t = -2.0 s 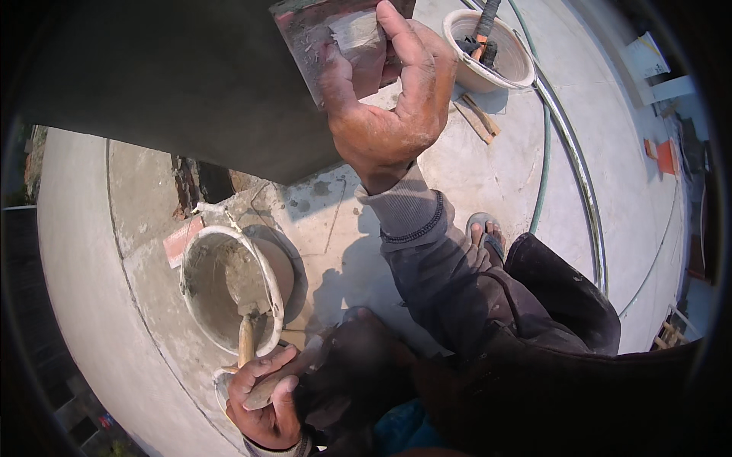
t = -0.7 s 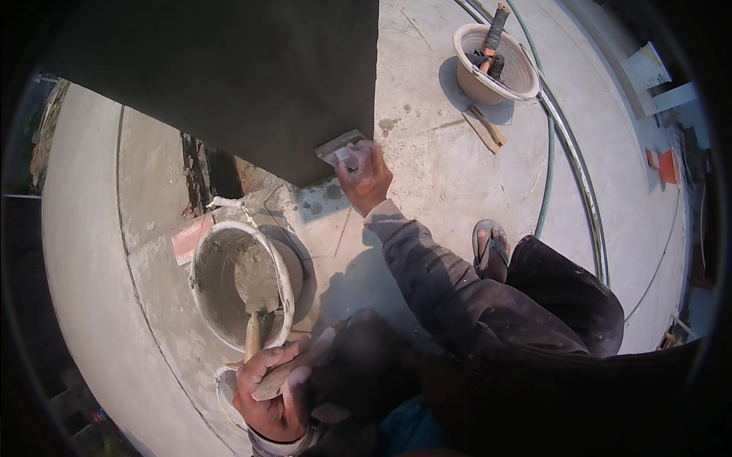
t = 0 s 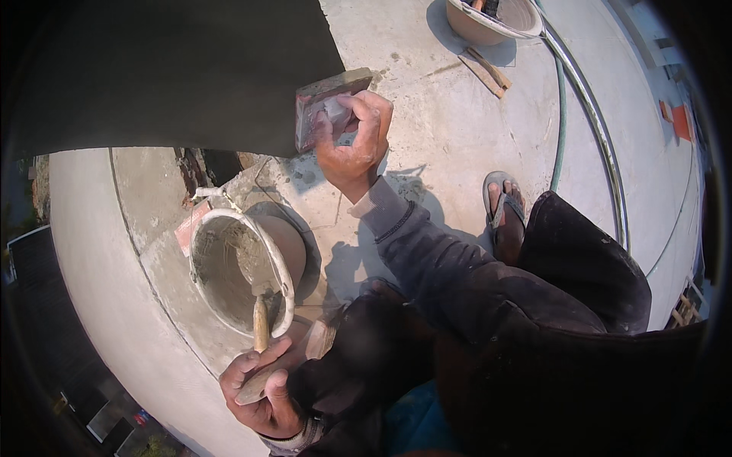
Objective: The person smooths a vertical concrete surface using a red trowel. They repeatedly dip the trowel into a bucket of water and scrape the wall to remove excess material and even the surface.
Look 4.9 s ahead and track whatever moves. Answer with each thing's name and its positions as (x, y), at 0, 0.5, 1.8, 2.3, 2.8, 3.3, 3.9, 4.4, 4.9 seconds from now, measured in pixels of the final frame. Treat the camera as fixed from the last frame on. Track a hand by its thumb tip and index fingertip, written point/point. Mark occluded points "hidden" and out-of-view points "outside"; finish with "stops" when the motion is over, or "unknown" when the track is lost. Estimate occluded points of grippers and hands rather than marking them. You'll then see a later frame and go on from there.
red rectangular float trowel: (328, 105) (338, 139) (368, 120) (311, 65) (393, 97) (393, 98) (394, 98) (414, 177) (369, 206)
cement-stained paintbrush: (292, 359) (292, 344) (304, 326) (306, 323) (341, 332) (353, 336) (354, 342) (295, 376) (246, 401)
left hand: (273, 370)/(246, 353) (256, 365)/(228, 342) (254, 346)/(263, 335) (249, 333)/(247, 326) (296, 368)/(271, 342) (304, 396)/(293, 361) (304, 393)/(313, 369) (233, 435)/(222, 393) (231, 438)/(225, 427)
right hand: (320, 113)/(340, 92) (333, 137)/(353, 127) (372, 101)/(370, 106) (328, 47)/(333, 52) (406, 78)/(398, 81) (366, 60)/(357, 52) (407, 86)/(394, 83) (407, 171)/(383, 165) (349, 189)/(327, 184)

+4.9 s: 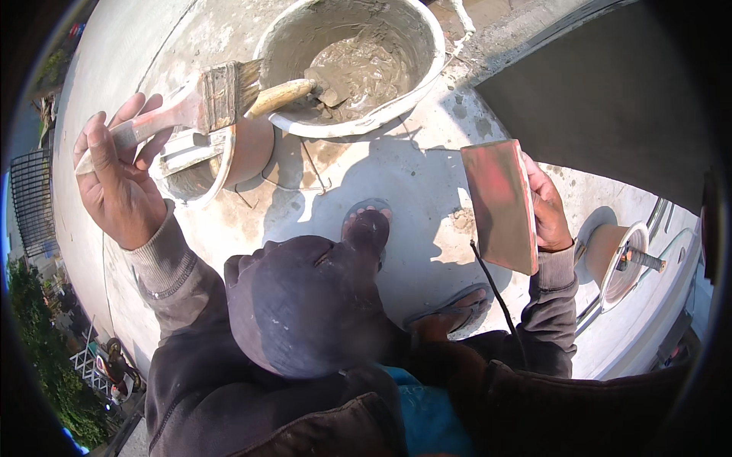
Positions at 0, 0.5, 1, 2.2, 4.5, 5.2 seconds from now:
red rectangular float trowel: (501, 206) (532, 226) (380, 55) (529, 253) (553, 184) (537, 158)
cement-stained paintbrush: (177, 112) (152, 120) (179, 151) (193, 127) (381, 125) (316, 134)
left hand: (105, 122)/(119, 102) (107, 125)/(112, 121) (146, 169)/(149, 163) (150, 164)/(157, 146) (426, 5)/outside outside
right hand: (528, 191)/(504, 153) (552, 203)/(532, 168) (375, 40)/(373, 45) (541, 246)/(518, 205) (575, 184)/(569, 174) (562, 159)/(553, 159)

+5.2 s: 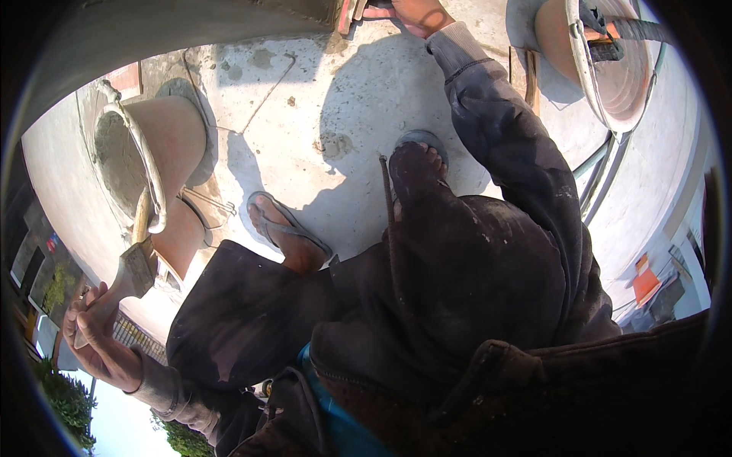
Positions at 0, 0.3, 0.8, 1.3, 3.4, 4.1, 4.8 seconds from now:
red rectangular float trowel: (349, 14) (348, 14) (348, 15) hidden (131, 260) (139, 244) (138, 245)
cement-stained paintbrush: (117, 292) (117, 290) (119, 291) (114, 285) (151, 239) (149, 242) (148, 256)
left hand: (79, 320)/(75, 299) (78, 320)/(75, 299) (78, 321)/(74, 301) (69, 317)/(65, 293) (148, 242)/(151, 239) (145, 245)/(150, 241) (141, 260)/(147, 253)
right hand: outside outside outside outside (122, 265)/(126, 254) (128, 245)/(138, 244) (127, 247)/(135, 243)

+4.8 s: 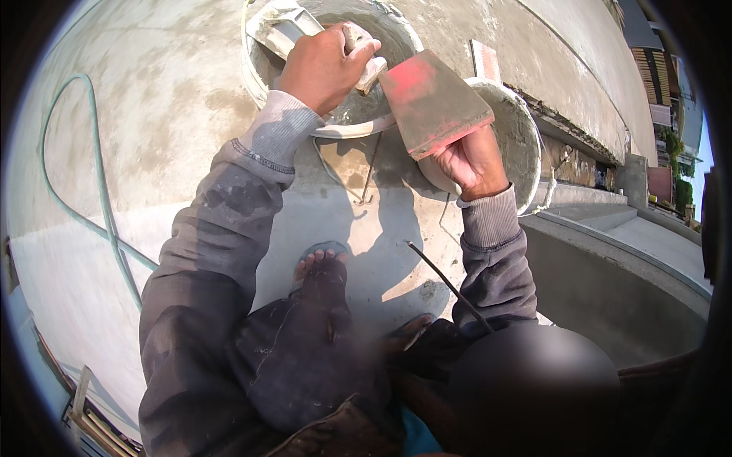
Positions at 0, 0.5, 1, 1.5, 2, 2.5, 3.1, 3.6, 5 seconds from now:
red rectangular float trowel: (435, 103) (434, 72) (450, 69) (445, 71) (458, 70) (453, 55) (449, 80) (425, 136) (477, 111)
cement-stained paintbrush: (364, 59) (389, 0) (375, 43) (388, 25) (353, 53) (362, 34) (343, 48) (371, 98) (344, 55)
left hand: (376, 51)/(356, 48) outside (386, 37)/(368, 40) (387, 10)/(380, 8) (363, 52)/(341, 55) (378, 9)/(367, 16) (335, 42)/(334, 37) (361, 94)/(360, 69) (356, 57)/(336, 55)
right hand: (453, 94)/(428, 85) (439, 89)/(451, 63) (460, 86)/(478, 70) (435, 89)/(463, 66) (446, 89)/(480, 67) (437, 78)/(470, 54) (478, 76)/(471, 63) (441, 120)/(421, 107) (496, 123)/(462, 99)

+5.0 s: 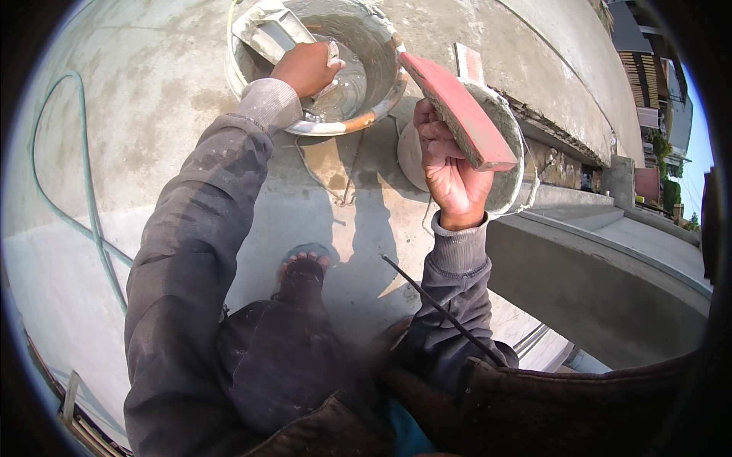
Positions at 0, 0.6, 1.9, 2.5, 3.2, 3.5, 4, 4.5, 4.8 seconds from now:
red rectangular float trowel: (460, 110) (436, 80) (478, 75) (487, 63) (471, 66) (500, 69) (444, 58) (431, 107) (448, 130)
cement-stained paintbrush: (333, 57) (364, 21) (351, 55) (355, 76) (360, 68) (330, 74) (324, 56) (354, 56) (339, 64)
left hand: (344, 59)/(326, 58) (336, 3)/(335, 4) (343, 54)/(341, 40) (338, 85)/(337, 62) (345, 89)/(341, 59) (317, 69)/(314, 58) (262, 57)/(270, 41) (350, 53)/(346, 48) (346, 64)/(337, 57)
right hand: (479, 121)/(445, 99) (463, 90)/(464, 60) (492, 93)/(506, 74) (502, 79)/(503, 68) (488, 80)/(484, 72) (506, 86)/(531, 75) (445, 79)/(444, 48) (449, 115)/(439, 85) (469, 117)/(455, 101)

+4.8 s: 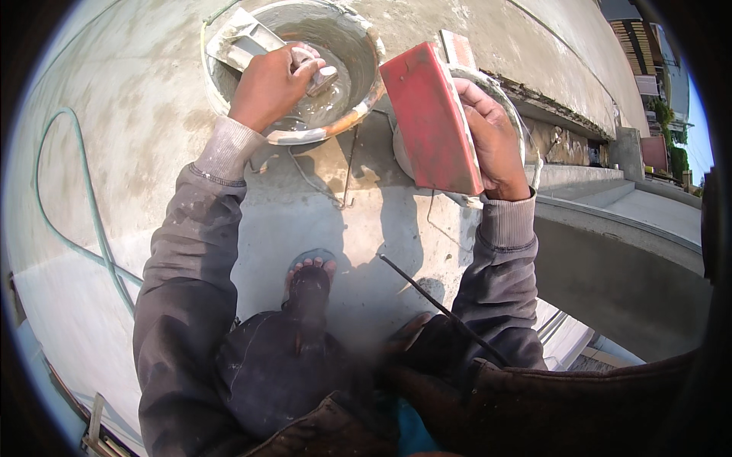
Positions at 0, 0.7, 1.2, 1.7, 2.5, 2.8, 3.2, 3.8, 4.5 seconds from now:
red rectangular float trowel: (431, 119) (394, 108) (374, 222) (488, 313) (473, 256) (485, 244) (503, 280) (509, 252) (512, 273)
cement-stained paintbrush: (313, 66) (282, 43) (253, 42) (283, 11) (197, 25) (228, 29) (230, 26) (218, 33) (247, 24)
left hand: (319, 65)/(311, 60) (241, 45)/(245, 39) (237, 27)/(223, 29) outside outside outside outside outside outside
right hand: (451, 101)/(435, 87) (410, 80)/(394, 75) (382, 246)/(389, 198) (492, 321)/(492, 311) (478, 262)/(477, 257) (499, 250)/(489, 249) (522, 286)/(523, 281) (509, 261)/(517, 262) (520, 272)/(525, 272)

